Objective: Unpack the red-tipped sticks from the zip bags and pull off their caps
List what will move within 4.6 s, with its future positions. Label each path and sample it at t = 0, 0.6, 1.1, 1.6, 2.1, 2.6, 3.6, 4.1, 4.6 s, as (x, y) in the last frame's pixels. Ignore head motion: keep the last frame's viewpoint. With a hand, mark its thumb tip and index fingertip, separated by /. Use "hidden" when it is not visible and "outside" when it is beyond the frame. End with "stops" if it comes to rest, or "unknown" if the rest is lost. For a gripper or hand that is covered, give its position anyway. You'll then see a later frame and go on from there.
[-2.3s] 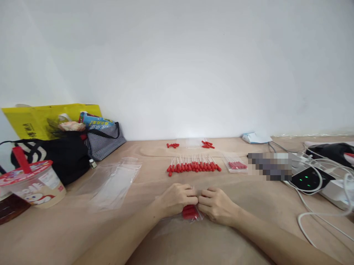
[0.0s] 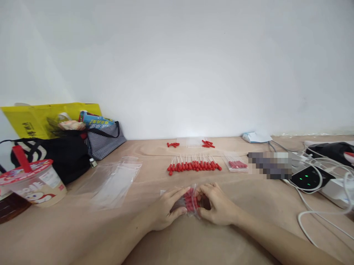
bunch of red-tipped sticks: (191, 204) (192, 205) (196, 204) (205, 198) (212, 188) (230, 158) (213, 163) stops
left hand: (185, 210)/(191, 189) (186, 209)/(192, 190) (185, 211)/(191, 192) (185, 211)/(191, 192) (182, 210)/(187, 191) (180, 210)/(186, 190) (181, 210)/(187, 191) (181, 210)/(187, 191) (180, 205)/(186, 191)
right hand: (202, 211)/(197, 203) (201, 214)/(198, 203) (202, 215)/(198, 204) (210, 207)/(205, 198) (211, 191)/(210, 188) (231, 158)/(231, 158) (212, 163)/(208, 159) (207, 161)/(203, 159) (203, 175)/(201, 173)

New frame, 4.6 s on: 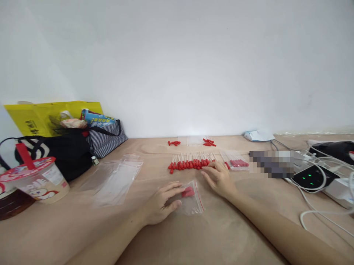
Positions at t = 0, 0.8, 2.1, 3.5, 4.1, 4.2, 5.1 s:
clear zip bag: (185, 201) (184, 202) (184, 201) (174, 201) stops
clear zip bag: (239, 162) (239, 162) (239, 162) (239, 162) (239, 162) (236, 159) (251, 158)
small bunch of red-tipped sticks: (188, 192) (187, 192) (213, 168) (213, 163) (213, 163) (213, 163) hidden
bunch of red-tipped sticks: (237, 163) (237, 163) (237, 163) (237, 163) (237, 164) (236, 164) (245, 160)
left hand: (180, 202)/(187, 189) (180, 201)/(186, 188) (179, 204)/(186, 190) (172, 172)/(175, 161) (181, 172)/(184, 162) (180, 171)/(181, 162) (178, 193)/(173, 190)
right hand: (204, 173)/(202, 171) (196, 198)/(192, 192) (219, 165)/(217, 163) (201, 181)/(196, 179) (228, 167)/(226, 166) (233, 164)/(234, 163) (252, 153)/(252, 157)

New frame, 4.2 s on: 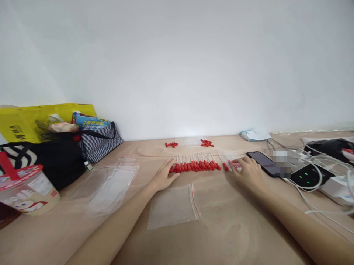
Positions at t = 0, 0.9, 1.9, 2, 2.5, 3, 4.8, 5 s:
clear zip bag: (173, 206) (173, 209) (109, 220) stops
clear zip bag: (235, 163) (249, 160) (199, 206) (197, 205) (185, 210) (185, 209) (181, 210) (184, 205)
bunch of red-tipped sticks: (235, 165) (244, 161) (202, 208) (201, 206) (191, 210) (190, 209) (186, 207) (187, 205)
small bunch of red-tipped sticks: hidden (246, 154) (199, 194) hidden hidden hidden (185, 200) (183, 197)
left hand: (178, 174)/(179, 164) (176, 198)/(171, 194) (194, 214)/(199, 197) (203, 214)/(207, 193) (192, 195)/(201, 194) (192, 195)/(197, 200) (188, 191)/(192, 196) (185, 208)/(189, 189)
right hand: (232, 164)/(232, 163) (250, 153)/(250, 157) (208, 192)/(212, 181) (208, 196)/(210, 182) (198, 201)/(199, 185) (199, 203)/(198, 187) (198, 196)/(198, 201) (201, 202)/(195, 201)

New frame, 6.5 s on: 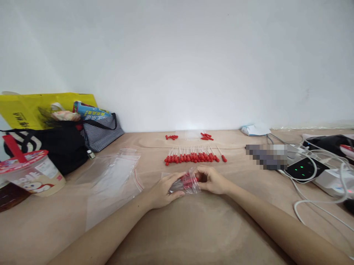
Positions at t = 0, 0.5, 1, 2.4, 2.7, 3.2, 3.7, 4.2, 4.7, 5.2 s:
clear zip bag: (181, 184) (183, 184) (181, 184) (181, 185) (181, 185) (181, 188) (181, 188) (180, 187) (175, 186) (173, 182)
bunch of red-tipped sticks: (190, 181) (201, 177) (210, 175) (220, 155) (218, 157) (219, 157) (219, 157) hidden hidden hidden
small bunch of red-tipped sticks: (185, 177) (186, 177) (185, 177) (185, 178) (186, 178) (186, 181) (187, 188) (208, 169) (222, 153) (221, 156)
left hand: (183, 193)/(188, 174) (182, 194)/(185, 174) (181, 193)/(184, 175) (180, 193)/(184, 177) (180, 193)/(185, 178) (180, 190)/(184, 172) (180, 193)/(185, 176) (179, 193)/(183, 179) (171, 177)/(171, 175) (165, 172)/(166, 165)
right hand: (193, 188)/(194, 182) (198, 185)/(200, 180) (207, 182)/(206, 180) (223, 158)/(218, 151) (218, 161)/(215, 158) (189, 185)/(191, 184) (190, 196)/(192, 189) (211, 171)/(210, 168) (222, 156)/(219, 152) (220, 158)/(217, 152)

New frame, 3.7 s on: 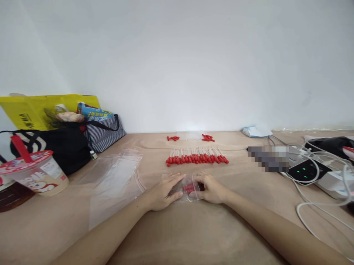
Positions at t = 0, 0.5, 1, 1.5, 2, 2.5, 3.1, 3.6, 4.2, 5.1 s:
clear zip bag: (183, 188) (182, 188) (177, 187) (175, 183) (126, 180) (112, 182) (113, 179) stops
small bunch of red-tipped sticks: (189, 188) (210, 170) (224, 155) (222, 157) (225, 158) stops
red rubber cap: hidden hidden (168, 164) (168, 164) (168, 164) (168, 164) (168, 164) (168, 163) (167, 165) (182, 174)
clear glass stick: hidden hidden hidden hidden hidden hidden (171, 153) (171, 152) (180, 160) (191, 172)
left hand: (182, 194)/(186, 177) (181, 194)/(185, 179) (172, 177)/(173, 176) (167, 173)/(168, 166) (124, 190)/(125, 176) (133, 177)/(135, 168) (174, 185)/(178, 176) (166, 159)/(166, 157) (168, 168)/(168, 162) (186, 177)/(189, 171)
right hand: (192, 197)/(194, 190) (212, 172)/(212, 169) (223, 157)/(221, 153) (221, 159)/(219, 153) (216, 168)/(211, 164) (208, 182)/(203, 182) (204, 195)/(196, 177) (204, 193)/(196, 177) (205, 180)/(203, 161) (193, 174)/(192, 175)

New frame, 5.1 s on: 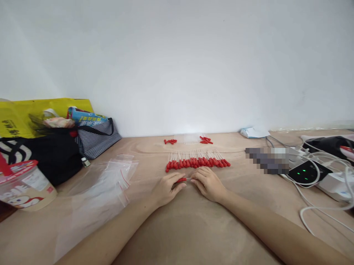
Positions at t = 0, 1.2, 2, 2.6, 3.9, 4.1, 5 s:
red rubber cap: (181, 180) (182, 184) (174, 177) stops
clear glass stick: (190, 179) (190, 184) (193, 172) (191, 175) (184, 178) stops
red-tipped clear stick: (168, 167) (168, 167) (168, 167) (168, 167) (167, 159) (167, 165) (185, 186)
left hand: (184, 183)/(187, 176) (180, 185)/(185, 186) (178, 181)/(174, 177) (169, 170)/(164, 164) (165, 165)/(160, 162) (167, 168)/(163, 167) (181, 190)/(185, 185)
right hand: (192, 180)/(191, 181) (197, 184)/(194, 187) (198, 179)/(192, 179) (193, 185)/(190, 181) (187, 192)/(182, 191) (189, 192)/(184, 188) (195, 188)/(190, 184)

